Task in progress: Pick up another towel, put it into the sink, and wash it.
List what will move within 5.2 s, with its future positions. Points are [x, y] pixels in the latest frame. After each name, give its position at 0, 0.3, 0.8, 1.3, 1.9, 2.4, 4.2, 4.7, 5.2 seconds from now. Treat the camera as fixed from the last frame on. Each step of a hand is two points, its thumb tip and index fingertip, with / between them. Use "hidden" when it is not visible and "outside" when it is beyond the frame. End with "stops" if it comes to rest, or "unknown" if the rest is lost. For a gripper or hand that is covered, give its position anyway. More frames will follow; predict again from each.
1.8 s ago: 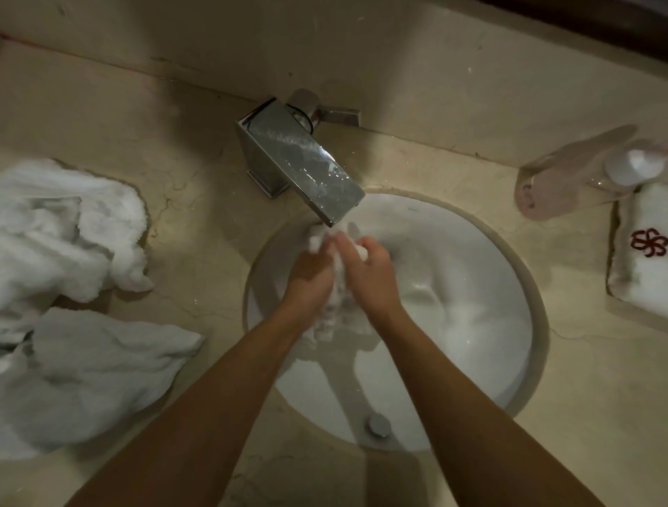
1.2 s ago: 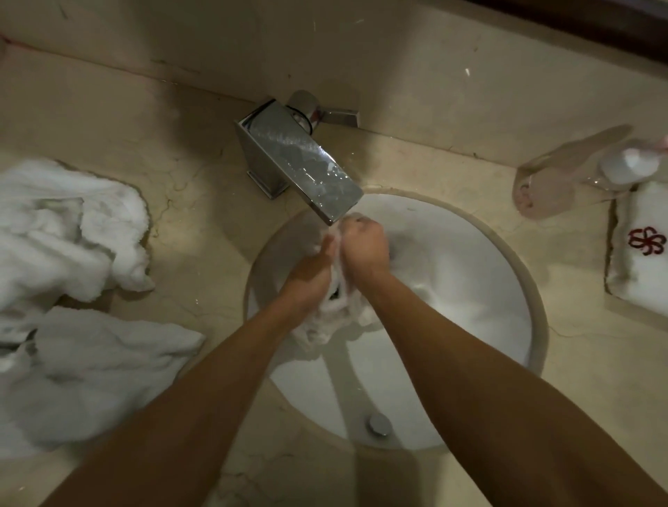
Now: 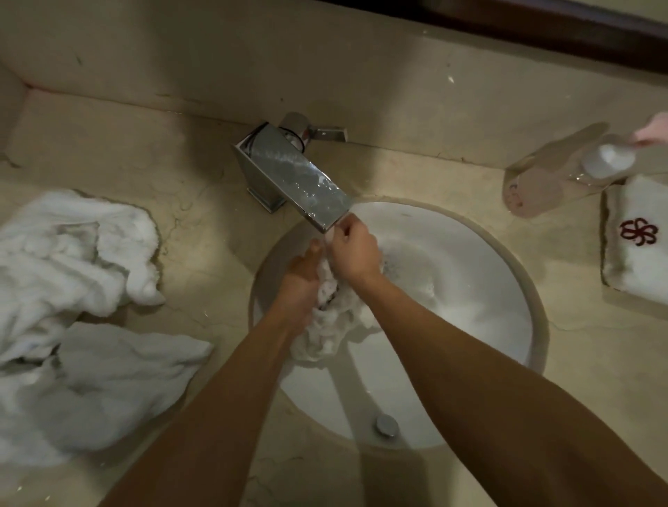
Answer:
wet white towel: [330, 308] [334, 305] [364, 336] [348, 342] [360, 342] [348, 354] [345, 289] [345, 296] [332, 297]
left hand: [324, 238]/[332, 263] [315, 291]/[318, 287] [304, 304]/[293, 303] [296, 276]/[289, 314] [288, 298]/[264, 303] [283, 281]/[284, 306] unknown
right hand: [334, 225]/[335, 234] [385, 302]/[398, 287] [452, 348]/[452, 354] [402, 346]/[395, 347] [436, 375]/[459, 399] [417, 413]/[408, 414] [358, 230]/[348, 242] [361, 262]/[338, 275] [337, 237]/[334, 247]

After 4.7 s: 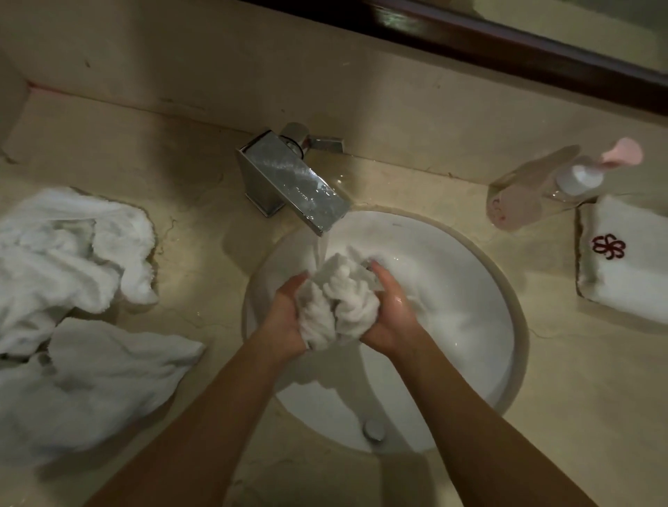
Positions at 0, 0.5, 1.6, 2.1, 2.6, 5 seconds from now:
wet white towel: [337, 300] [324, 301] [334, 314] [337, 291] [325, 303] [328, 305]
left hand: [323, 280]/[323, 293] [313, 246]/[325, 252] [309, 291]/[335, 301] [327, 238]/[328, 256] [308, 245]/[325, 263] [319, 252]/[325, 265]
right hand: [354, 267]/[331, 280] [331, 243]/[327, 253] [354, 284]/[329, 295] [337, 212]/[327, 240] [332, 247]/[323, 264] [323, 237]/[316, 245]

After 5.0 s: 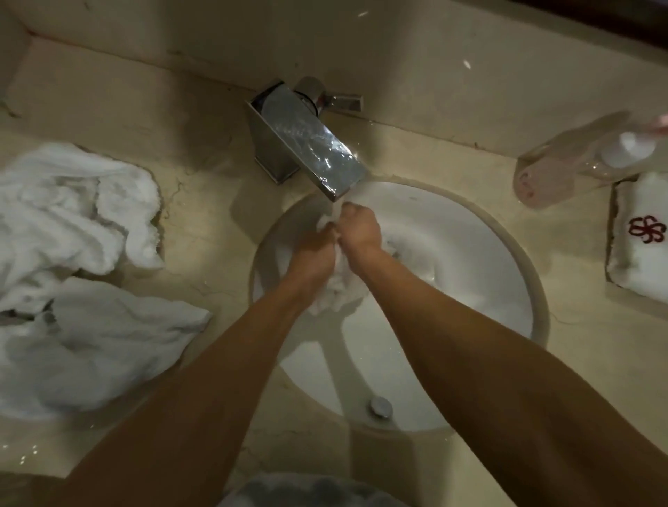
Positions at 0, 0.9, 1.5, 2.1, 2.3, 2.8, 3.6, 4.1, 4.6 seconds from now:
wet white towel: [338, 278] [349, 272] [355, 272] [343, 279] [335, 288] [325, 279] [334, 280] [329, 289] [346, 289]
left hand: [330, 222]/[336, 236] [297, 241]/[300, 238] [324, 236]/[336, 257] [327, 219]/[342, 235] [321, 224]/[340, 236] [311, 236]/[318, 240] [315, 223]/[322, 229] [315, 230]/[337, 240] [337, 232]/[347, 241]
right hand: [335, 207]/[328, 216] [390, 238]/[355, 252] [393, 245]/[372, 239] [340, 203]/[344, 208] [337, 218]/[332, 226] [330, 247]/[320, 249] [344, 253]/[333, 256] [324, 209]/[319, 234] [359, 218]/[349, 241]

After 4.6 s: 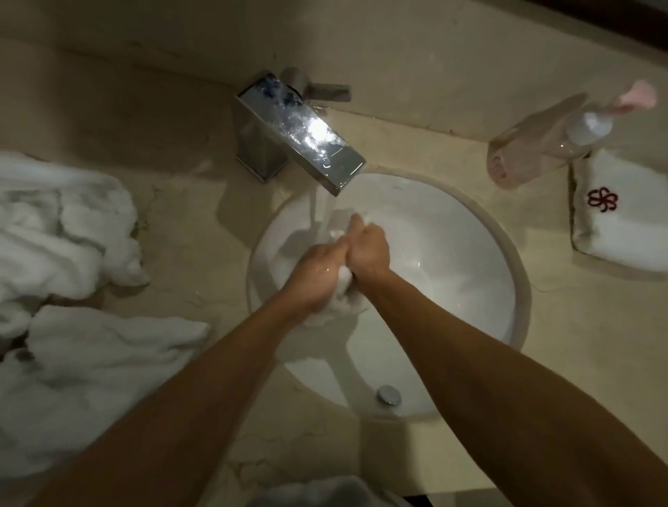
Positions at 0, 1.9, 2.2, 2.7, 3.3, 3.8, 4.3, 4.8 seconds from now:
wet white towel: [340, 284] [334, 280] [326, 287] [337, 271] [334, 272] [324, 276] [327, 280] [347, 279]
left hand: [328, 227]/[336, 236] [321, 208]/[334, 228] [315, 207]/[324, 237] [318, 255]/[311, 250] [315, 225]/[324, 241] [311, 210]/[322, 231] [315, 211]/[330, 218] [302, 251]/[333, 257]
right hand: [347, 212]/[337, 236] [331, 198]/[324, 217] [329, 211]/[319, 233] [360, 255]/[343, 247] [352, 230]/[338, 240] [320, 202]/[319, 212] [325, 195]/[323, 202] [402, 251]/[369, 258]

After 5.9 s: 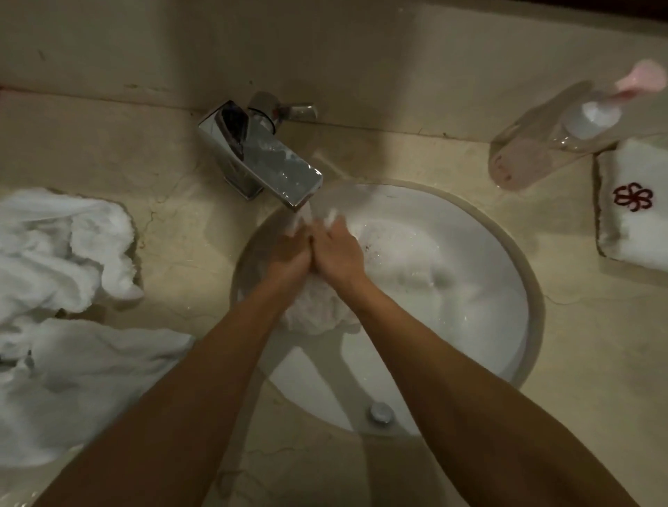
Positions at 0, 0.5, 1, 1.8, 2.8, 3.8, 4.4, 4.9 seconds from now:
wet white towel: hidden hidden [321, 294] [338, 300] [353, 331] [332, 306] [312, 288] [317, 291]

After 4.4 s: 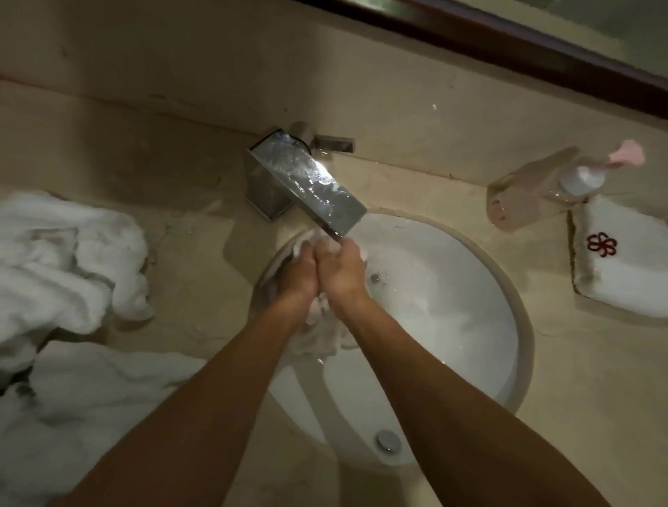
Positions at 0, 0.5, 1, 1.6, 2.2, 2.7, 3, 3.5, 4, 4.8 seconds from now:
wet white towel: [323, 313] [329, 315] [340, 333] [338, 305] [339, 319] [319, 318] [316, 321] [341, 304] [348, 312] [332, 289]
left hand: [310, 241]/[322, 257] [318, 251]/[329, 276] [336, 306]/[345, 313] [340, 252]/[344, 264] [344, 308]/[333, 320] [323, 259]/[330, 265] [318, 251]/[319, 259] [341, 281]/[337, 289] [338, 280]/[338, 287] [321, 260]/[333, 262]
right hand: [320, 239]/[324, 244] [343, 242]/[341, 249] [363, 285]/[337, 299] [339, 245]/[333, 252] [362, 304]/[347, 313] [319, 255]/[309, 275] [311, 260]/[306, 277] [357, 273]/[348, 274] [377, 282]/[362, 281] [326, 252]/[326, 255]

